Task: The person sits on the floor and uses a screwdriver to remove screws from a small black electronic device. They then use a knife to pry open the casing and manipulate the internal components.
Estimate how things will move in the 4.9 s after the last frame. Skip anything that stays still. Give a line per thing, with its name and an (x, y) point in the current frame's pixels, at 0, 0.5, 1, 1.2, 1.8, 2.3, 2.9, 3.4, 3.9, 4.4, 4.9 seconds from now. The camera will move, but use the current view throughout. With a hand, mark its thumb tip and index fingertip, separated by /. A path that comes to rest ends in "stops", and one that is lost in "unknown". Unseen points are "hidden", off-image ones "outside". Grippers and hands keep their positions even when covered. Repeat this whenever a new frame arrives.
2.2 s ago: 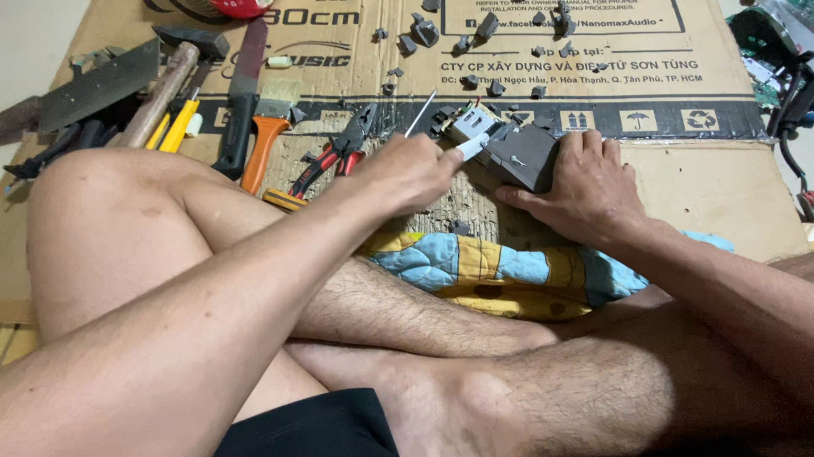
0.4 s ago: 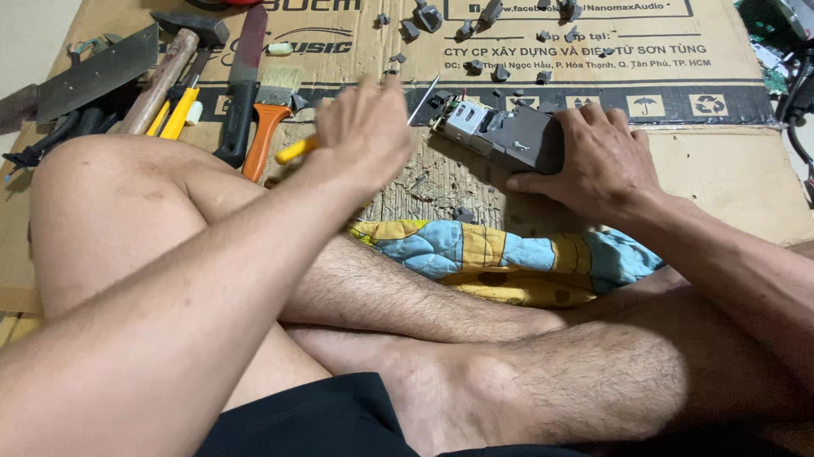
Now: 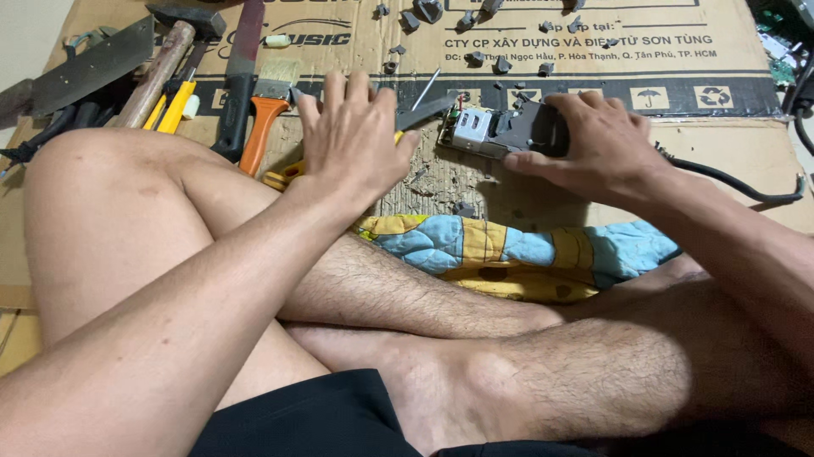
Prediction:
black power adapter with exposed circuit board: (524, 129) (521, 144) (539, 123) (540, 117) (536, 129) (533, 129) (531, 126) (526, 121) (531, 119) (539, 122) (532, 119)
yellow-handled knife: (397, 128) (397, 128) (397, 128) (397, 128) (328, 122) (308, 129) stops
yellow and red screwdriver: (413, 108) (413, 108) (409, 131) (410, 149) (384, 130) stops
small amber-handled screwdriver: (282, 185) (282, 185) (282, 185) (282, 185) (282, 185) (345, 170) (428, 149) (475, 121) (477, 119) stops
left hand: (419, 138)/(387, 117) (374, 167)/(358, 120) (397, 135)/(387, 181) (413, 151)/(394, 180) (326, 139)/(303, 126) (338, 207)/(318, 201) (410, 159)/(418, 172) (457, 143)/(461, 147) (480, 130)/(460, 142) (506, 120)/(502, 113) (456, 152)/(474, 136)
right hand: (510, 166)/(544, 104) (502, 192)/(548, 118) (520, 167)/(579, 138) (514, 153)/(574, 136) (511, 158)/(575, 148) (510, 161)/(580, 150) (504, 150)/(575, 149) (491, 152)/(549, 127) (492, 152)/(545, 129) (500, 148)/(549, 129) (494, 145)/(549, 135)

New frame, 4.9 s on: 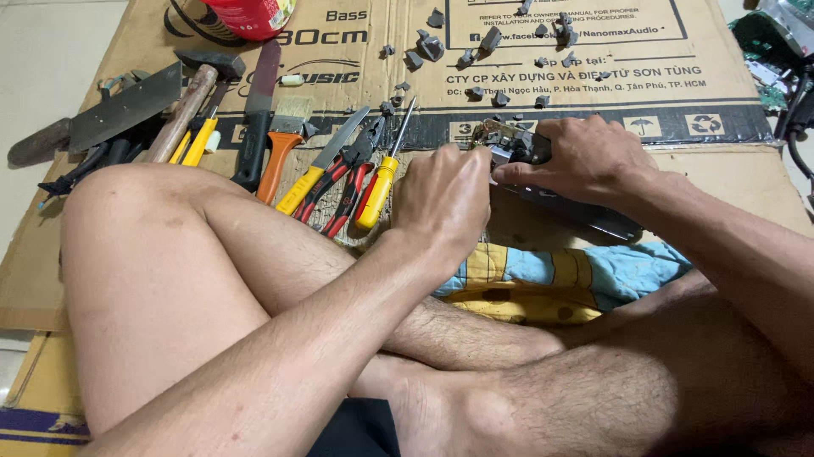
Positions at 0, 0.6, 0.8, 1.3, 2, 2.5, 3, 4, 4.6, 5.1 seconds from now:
black power adapter with exposed circuit board: (530, 149) (536, 146) (532, 148) (530, 150) (531, 150) (545, 188) (536, 196) (542, 186) (538, 191) (540, 192)
small amber-handled screwdriver: (481, 150) (476, 152) (475, 153) (475, 152) (481, 148) hidden hidden (461, 175) (439, 180) (438, 185)
left hand: (459, 182)/(475, 166) (476, 160)/(476, 176) (469, 166)/(491, 165) (459, 164)/(476, 166) (465, 157)/(480, 163) (484, 163)/(489, 176) (473, 197)/(470, 191) (466, 197)/(468, 199) (434, 191)/(454, 200) (446, 189)/(448, 190)
right hand: (495, 174)/(548, 162) (498, 166)/(549, 160) (493, 169)/(549, 161) (491, 174)/(546, 162) (489, 170)/(542, 159) (450, 118)/(479, 146) (453, 123)/(466, 149) (465, 115)/(460, 146) (465, 185)/(460, 180) (468, 195)/(467, 185)

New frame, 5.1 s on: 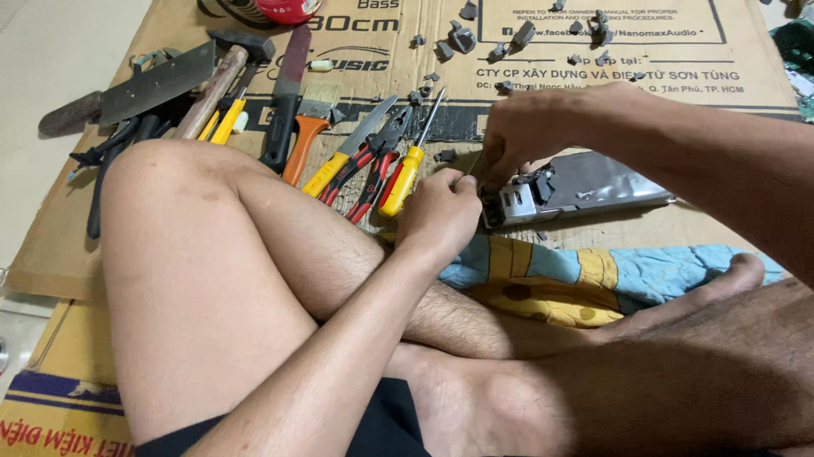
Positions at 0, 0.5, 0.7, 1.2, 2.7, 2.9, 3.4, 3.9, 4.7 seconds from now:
black power adapter with exposed circuit board: (572, 188) (581, 192) (581, 192) (581, 192) (563, 186) (565, 181) (583, 180) (560, 186) (576, 218)
small amber-handled screwdriver: (466, 176) (468, 179) (470, 180) (482, 188) (513, 180) (514, 179) (516, 177) (517, 175) (493, 183)
left hand: (472, 181)/(472, 184) (475, 191)/(481, 204) (474, 189)/(478, 195) (476, 198)/(488, 208) (483, 204)/(504, 192) (521, 198)/(517, 202) (535, 183)/(538, 187) (502, 188)/(514, 200) (513, 223)/(505, 220)
right hand: (491, 190)/(490, 180) (494, 172)/(500, 170) (499, 149)/(500, 149) (601, 104)/(592, 96) (548, 229)/(569, 165) (540, 231)/(566, 164) (549, 226)/(559, 171) (538, 230)/(560, 170) (482, 132)/(519, 173)

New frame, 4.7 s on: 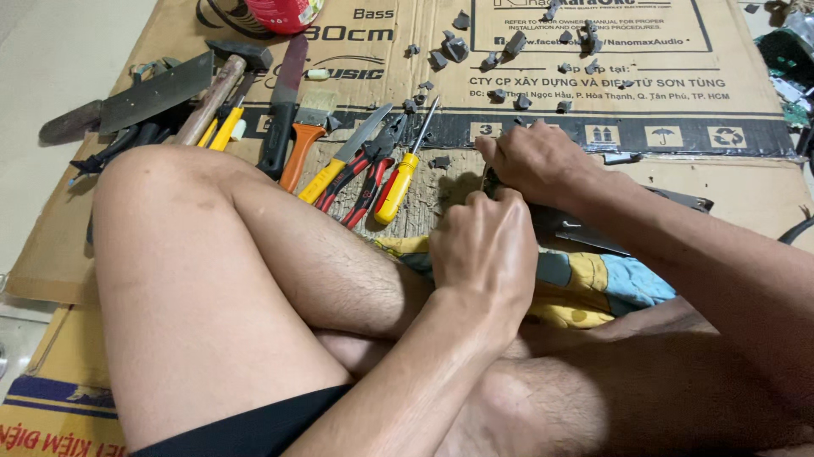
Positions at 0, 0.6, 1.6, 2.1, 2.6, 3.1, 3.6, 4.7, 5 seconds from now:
black power adapter with exposed circuit board: (566, 222) (561, 222) (563, 222) (574, 206) (589, 203) (575, 203) stops
small amber-handled screwdriver: (485, 188) (483, 197) (485, 196) (501, 200) (482, 194) (453, 188) (432, 199) stops
small electronic component: hidden hidden hidden hidden (507, 169) (507, 143) (504, 140) (461, 199) (405, 144)
left hand: (504, 227)/(497, 224) (497, 236)/(498, 207) (502, 229)/(494, 236) (512, 207)/(493, 221) (490, 199)/(488, 223) (471, 194)/(459, 207) (419, 143)/(426, 138) (465, 166)/(486, 171) (375, 102)/(413, 120)
right hand: (474, 138)/(512, 178) (472, 133)/(504, 170) (472, 140)/(499, 175) (476, 131)/(497, 163) (513, 166)/(503, 164) (506, 140)/(504, 138) (516, 142)/(502, 135) (508, 155)/(495, 153) (534, 179)/(535, 170)

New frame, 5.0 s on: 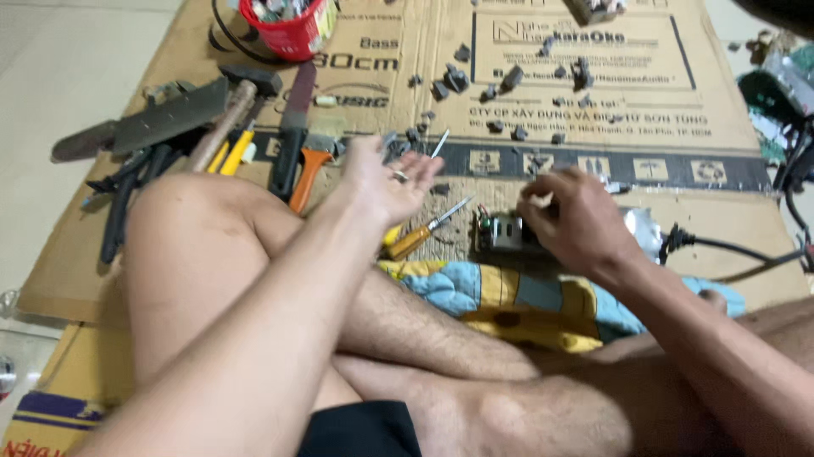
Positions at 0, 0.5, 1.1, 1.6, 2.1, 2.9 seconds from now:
black power adapter with exposed circuit board: (562, 234) (562, 234) (548, 228) (542, 224) (544, 218) (534, 216)
small amber-handled screwdriver: (430, 227) (430, 227) (425, 229) (422, 223) (461, 238) hidden
left hand: (371, 137)/(407, 151) (241, 76)/(278, 89) (412, 220)/(406, 197) (419, 243)/(415, 231) (453, 240)/(460, 236) (461, 220)/(467, 243)
right hand: (522, 209)/(523, 200) (521, 216)/(520, 205) (519, 256)/(520, 206) (528, 261)/(540, 196) (516, 246)/(547, 194) (496, 237)/(542, 204)

